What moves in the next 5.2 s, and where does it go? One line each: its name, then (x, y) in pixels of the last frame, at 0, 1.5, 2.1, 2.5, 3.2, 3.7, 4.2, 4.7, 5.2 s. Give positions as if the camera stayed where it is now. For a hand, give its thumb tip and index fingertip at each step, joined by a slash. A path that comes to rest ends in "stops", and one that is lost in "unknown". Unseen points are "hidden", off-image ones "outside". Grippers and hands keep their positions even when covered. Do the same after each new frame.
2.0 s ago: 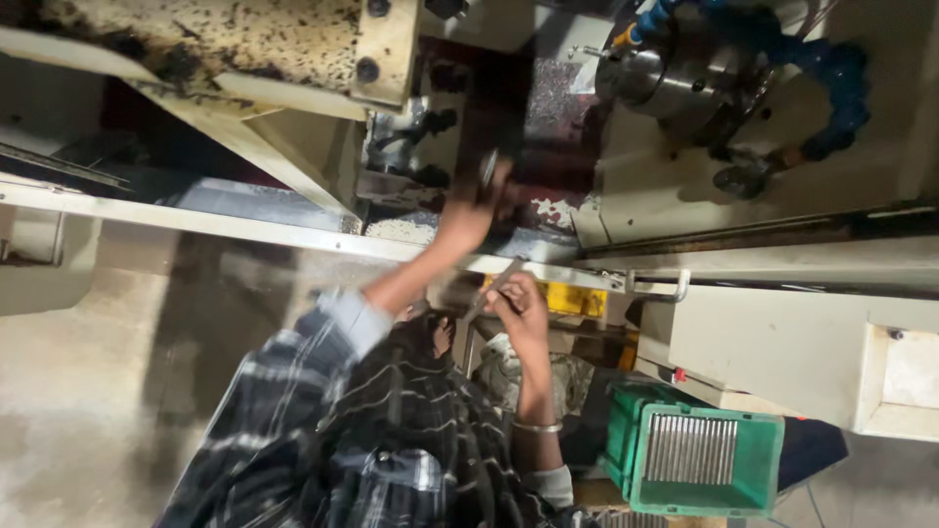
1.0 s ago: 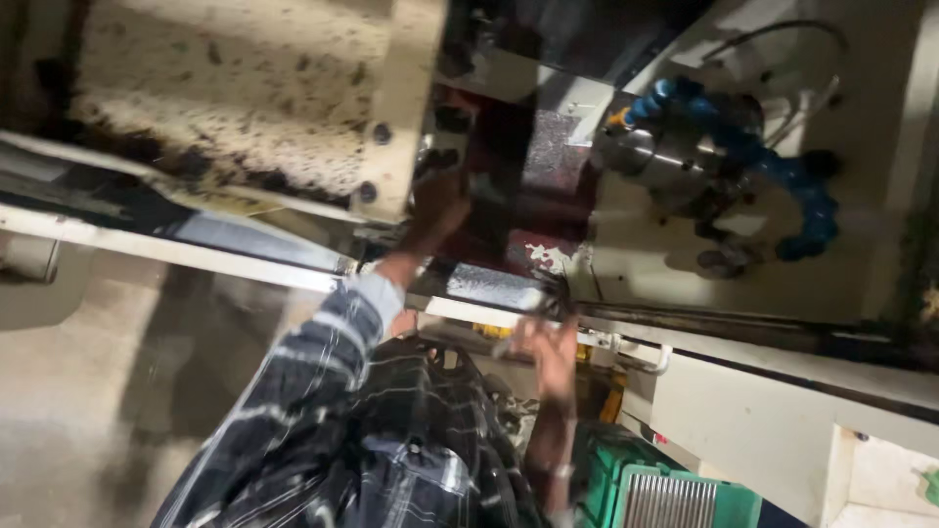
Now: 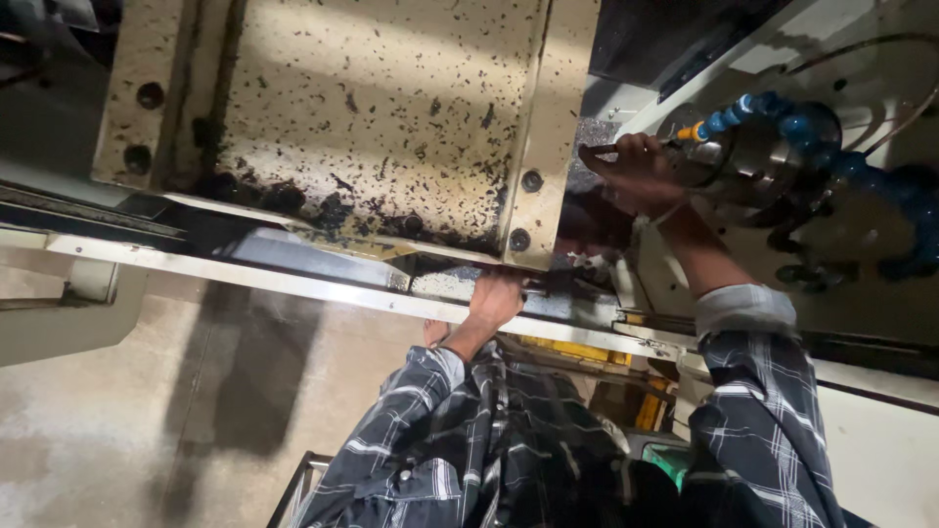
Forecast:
machined steel rod: (531, 287) (507, 311) (213, 273) (194, 239) (28, 179) (347, 318) (506, 390) (357, 430) (353, 434)
machined steel rod: hidden (523, 320) hidden hidden (711, 365) (606, 388) (581, 425) (502, 481) (440, 449)
sliding machine door with windows: hidden hidden (295, 117) (295, 117) (82, 173) (258, 309) (435, 378) (536, 465) (536, 465)
sliding machine door with windows: (873, 375) (873, 375) hidden hidden (705, 352) (691, 417) outside outside outside
left hand: (521, 291)/(522, 280) (500, 308)/(504, 301) (214, 256)/(178, 224) (190, 229)/(153, 200) (46, 153)/(41, 149) (373, 310)/(373, 289) (526, 386)/(526, 355) (351, 404)/(362, 401) (359, 431)/(358, 426)
right hand: (610, 179)/(583, 147) (522, 310)/(530, 292) (544, 324)/(542, 314) (556, 316)/(554, 307) (702, 338)/(695, 326) (611, 358)/(609, 352) (560, 386)/(556, 382) (491, 447)/(484, 433) (424, 427)/(431, 440)

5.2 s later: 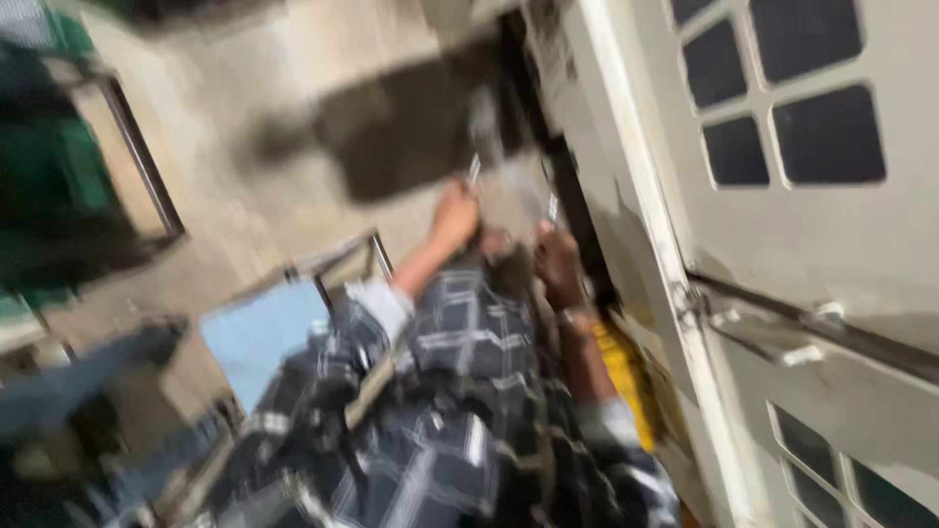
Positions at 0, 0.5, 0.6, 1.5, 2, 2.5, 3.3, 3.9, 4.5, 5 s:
machined steel rod: (471, 179) (576, 255) (583, 292) (611, 416) (600, 434) (604, 438) (610, 443) (642, 420) (657, 369) (662, 370)
machined steel rod: (553, 220) (596, 252) (600, 294) (614, 426) (602, 442) (606, 447) (612, 454) (649, 432) (660, 379) (666, 381)
dirty white rag: (626, 399) (626, 399) (626, 399) (626, 399) (735, 365) (774, 504) (671, 423) stops
small metal gauge plate: hidden hidden hidden hidden hidden (799, 402) (693, 344) (652, 336) (645, 355) (656, 359)
left hand: (478, 179)/(479, 177) (549, 265)/(594, 248) (559, 293)/(619, 286) (634, 361)/(630, 350) (695, 354)/(722, 348) (735, 525)/(785, 518) (699, 338)/(736, 326) (686, 337)/(670, 343) (681, 350)/(664, 358) (681, 356)/(681, 357)
right hand: (539, 209)/(535, 227) (565, 256)/(573, 233) (580, 285)/(586, 264) (610, 422)/(610, 408) (604, 436)/(604, 426) (597, 452)/(601, 442) (614, 450)/(614, 441) (650, 427)/(631, 419) (650, 374)/(637, 381) (659, 374)/(644, 380)

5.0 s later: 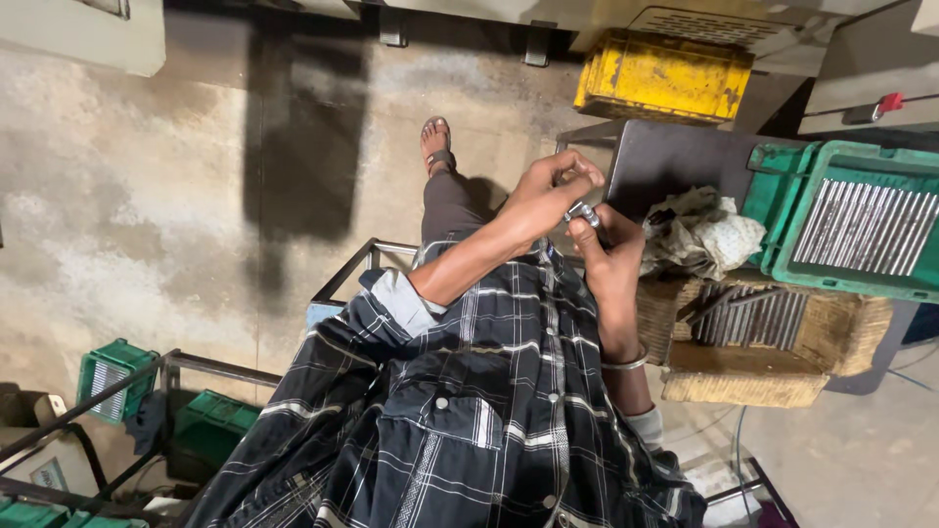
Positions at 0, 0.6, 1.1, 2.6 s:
machined steel rod: (578, 213) (563, 228) (573, 275) (557, 215)
machined steel rod: (591, 219) (576, 236) (589, 274) (579, 220)
small metal gauge plate: (568, 205) (538, 184) (516, 169) (553, 203)
left hand: (589, 180)/(592, 181) (601, 192)/(602, 181) (543, 137)/(544, 126) (587, 173)/(588, 172)
right hand: (573, 221)/(575, 235) (531, 238)/(569, 242) (543, 242)/(577, 264) (563, 217)/(556, 225)

